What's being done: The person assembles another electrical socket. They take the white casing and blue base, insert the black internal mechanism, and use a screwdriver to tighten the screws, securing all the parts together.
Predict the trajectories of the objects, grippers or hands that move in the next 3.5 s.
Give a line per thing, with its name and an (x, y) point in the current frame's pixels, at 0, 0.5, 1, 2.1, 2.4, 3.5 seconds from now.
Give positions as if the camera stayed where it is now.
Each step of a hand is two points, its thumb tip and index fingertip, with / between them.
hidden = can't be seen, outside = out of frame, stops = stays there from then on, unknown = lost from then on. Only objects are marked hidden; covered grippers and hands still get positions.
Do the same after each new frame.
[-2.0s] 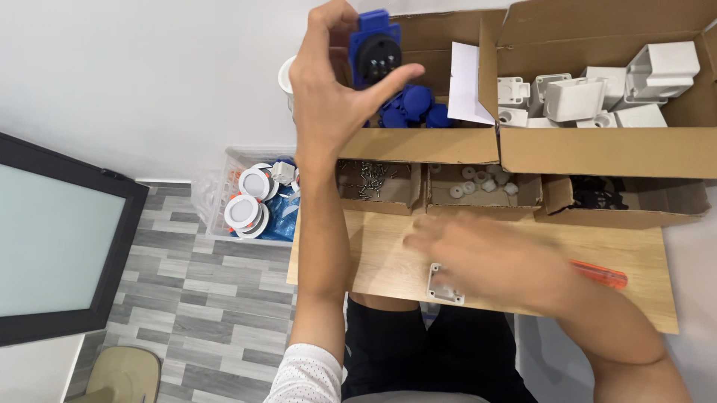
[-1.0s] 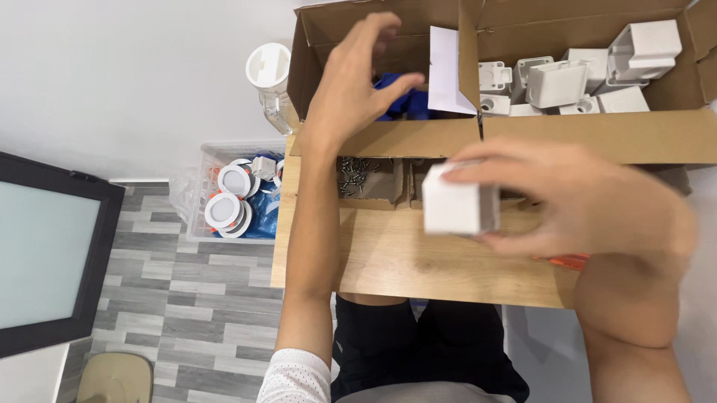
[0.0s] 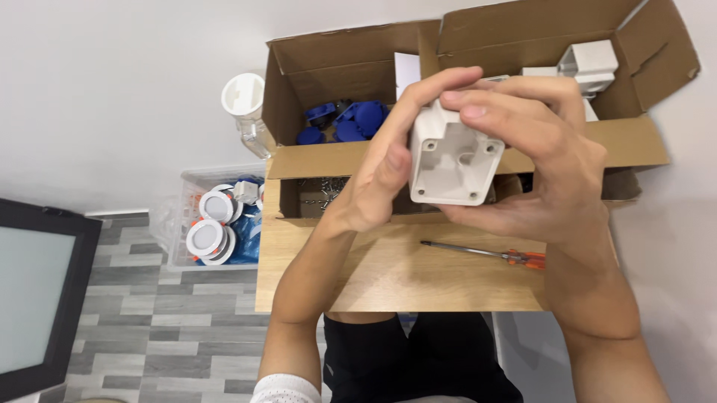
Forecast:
empty white socket casing: (456, 154) (446, 147) (464, 119) (450, 127) (440, 116) (451, 122)
left hand: (399, 149)/(469, 71) (390, 107)/(466, 81) (424, 147)/(424, 58) (435, 135)/(449, 79) (446, 159)/(436, 99) (432, 160)/(430, 68)
right hand: (426, 165)/(468, 113) (425, 151)/(458, 111) (442, 149)/(514, 71) (437, 132)/(441, 114) (436, 151)/(452, 74) (453, 162)/(486, 75)

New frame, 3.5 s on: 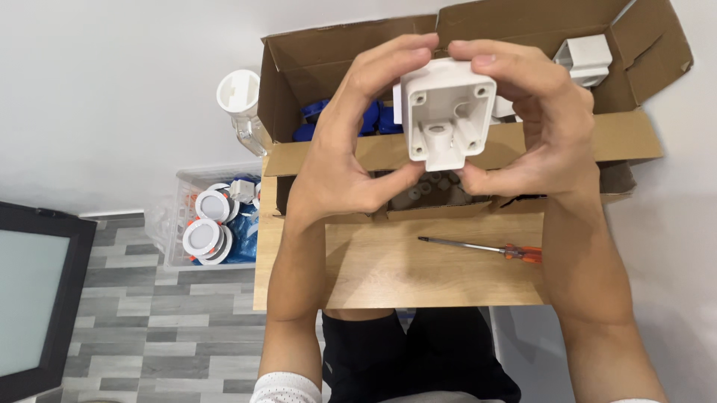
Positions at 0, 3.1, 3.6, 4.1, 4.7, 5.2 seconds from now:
assembled white and blue socket: hidden hidden (249, 268) (271, 248) (264, 247) (198, 249)

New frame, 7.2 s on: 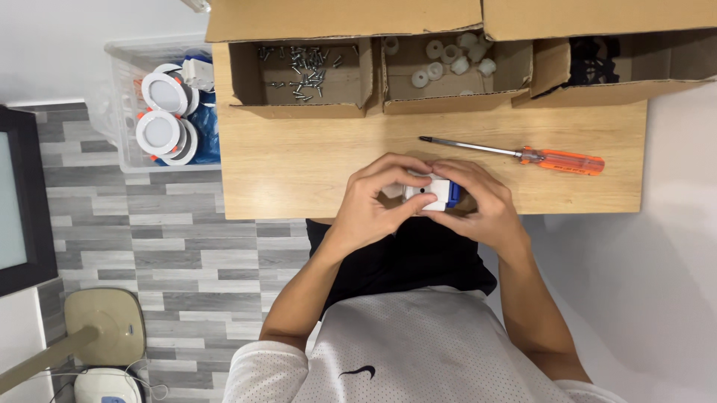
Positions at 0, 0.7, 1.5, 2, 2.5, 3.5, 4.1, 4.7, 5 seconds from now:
assembled white and blue socket: (432, 194) (442, 196) (436, 191) (440, 193) (434, 196) (432, 205) (432, 204) (436, 200) (446, 214)
small white threaded cable gland: (418, 191) (419, 191) (420, 191) (422, 190) (424, 189) (383, 70) (401, 89) hidden hidden
left hand: (434, 198)/(431, 183) (435, 198)/(438, 191) (444, 203)/(428, 182) (437, 197)/(438, 192) (426, 191)/(417, 173) (381, 82)/(386, 54) (408, 103)/(410, 78) (430, 78)/(428, 72) (465, 193)/(464, 179)
right hand: (422, 205)/(437, 168) (422, 205)/(438, 167) (421, 203)/(437, 165) (422, 204)/(439, 166) (423, 208)/(439, 167) (421, 212)/(438, 168) (421, 212)/(437, 167) (421, 210)/(436, 168) (442, 220)/(464, 167)

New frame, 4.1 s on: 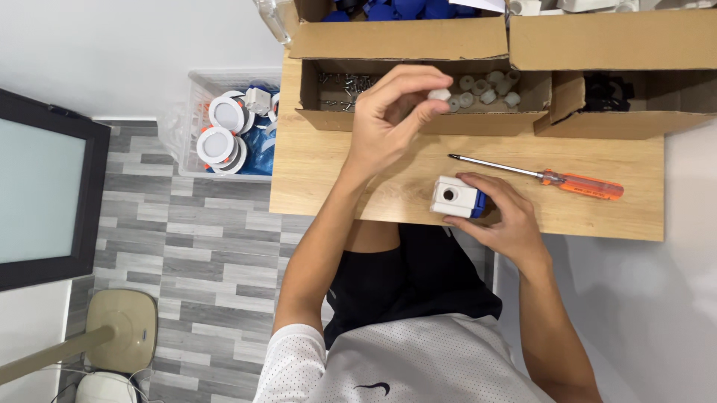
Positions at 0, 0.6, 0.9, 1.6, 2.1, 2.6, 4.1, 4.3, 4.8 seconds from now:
assembled white and blue socket: (458, 198) (458, 197) (464, 196) (459, 172) (452, 166) (450, 165) (446, 173) (437, 183) (430, 186)
orange-handled screwdriver: (536, 175) (536, 175) (536, 175) (554, 173) (593, 200) (564, 210) (547, 218) (539, 226) (537, 231)
small metal screw: hidden hidden hidden hidden hidden (463, 178) (457, 193) (449, 200) (445, 207)
left hand: (444, 107)/(448, 86) (463, 94)/(461, 88) (488, 191)/(488, 179) (477, 193)/(483, 159) (470, 181)/(467, 156) (466, 182)/(471, 157) (461, 195)/(466, 169) (454, 203)/(456, 177) (448, 205)/(452, 178)
right hand: (446, 219)/(464, 177) (446, 217)/(463, 178) (465, 227)/(488, 176) (567, 188)/(589, 171) (661, 216)/(670, 211) (633, 216)/(635, 214) (593, 221)/(588, 217) (580, 243)/(586, 229) (583, 229)/(578, 226)

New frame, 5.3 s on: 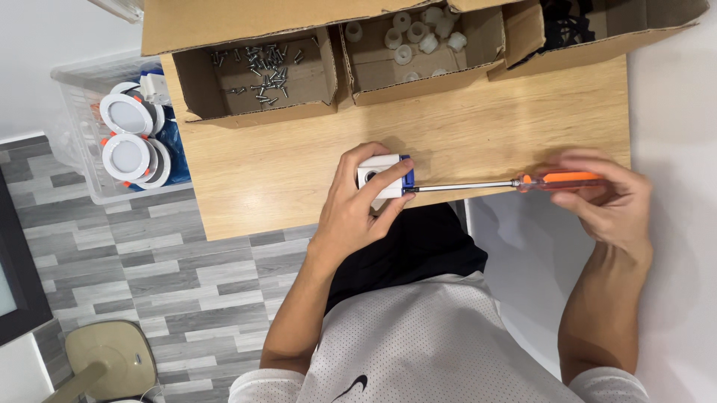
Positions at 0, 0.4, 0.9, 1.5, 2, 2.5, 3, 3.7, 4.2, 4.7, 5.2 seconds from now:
left hand: (411, 191)/(408, 161) (411, 190)/(409, 163) (411, 190)/(409, 161) (411, 190)/(409, 161) (412, 189)/(408, 162) (411, 190)/(407, 161) (411, 189)/(407, 161) (410, 190)/(407, 161) (411, 190)/(408, 161) (411, 189)/(405, 161) (418, 200)/(414, 189)
right hand: (555, 197)/(566, 163) (560, 187)/(557, 176) (565, 170)/(546, 173) (569, 192)/(561, 159) (552, 201)/(569, 183) (559, 189)/(566, 174) (577, 172)/(557, 174) (562, 205)/(558, 169) (554, 210)/(561, 178) (551, 207)/(566, 195) (560, 213)/(577, 201)

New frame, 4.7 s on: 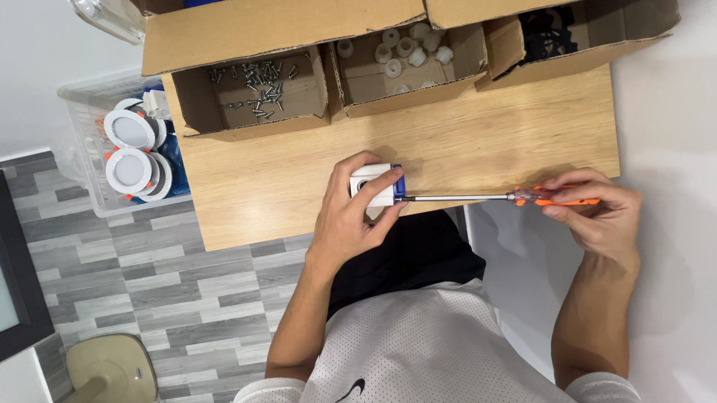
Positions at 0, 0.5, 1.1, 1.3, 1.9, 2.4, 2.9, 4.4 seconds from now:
orange-handled screwdriver: (504, 197) (510, 202) (513, 204) (514, 205) (514, 219) (522, 202) (506, 197) (500, 200)
small metal screw: (401, 199) (404, 203) (309, 145) (272, 105) hidden hidden hidden hidden
left hand: (404, 197)/(397, 170) (411, 208)/(406, 197) (319, 148)/(297, 156) (279, 100)/(255, 130) (408, 208)/(380, 164) (408, 209)/(387, 187) (390, 208)/(392, 187) (404, 209)/(399, 184)
right hand: (544, 213)/(558, 201) (554, 218)/(569, 207) (561, 219)/(574, 208) (561, 220)/(574, 210) (573, 225)/(578, 206) (591, 204)/(595, 192) (565, 199)/(570, 186) (541, 216)/(556, 213)

